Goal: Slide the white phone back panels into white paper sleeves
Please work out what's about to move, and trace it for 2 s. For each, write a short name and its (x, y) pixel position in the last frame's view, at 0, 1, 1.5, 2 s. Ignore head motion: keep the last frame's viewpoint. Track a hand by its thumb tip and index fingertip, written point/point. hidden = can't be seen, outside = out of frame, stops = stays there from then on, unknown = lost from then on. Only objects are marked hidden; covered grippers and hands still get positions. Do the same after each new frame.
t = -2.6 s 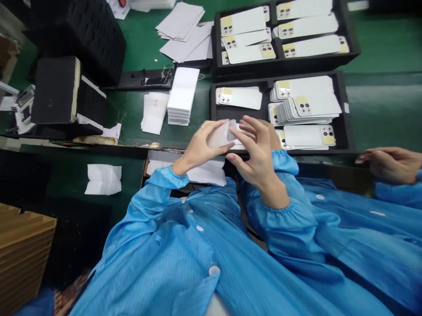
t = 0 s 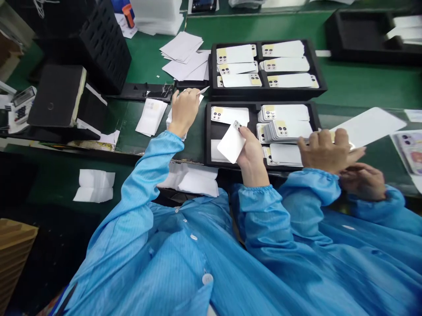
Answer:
white phone back panel: (231, 142) (255, 166) (249, 164) (242, 159)
white paper sleeve: (187, 105) (208, 150) (208, 150) (210, 153)
left hand: (202, 94)/(203, 95) (210, 156)/(217, 153) (207, 156)/(217, 154) (219, 166)/(226, 160)
right hand: (241, 125)/(242, 129) (269, 167)/(283, 159) (262, 162)/(272, 155) (252, 159)/(268, 154)

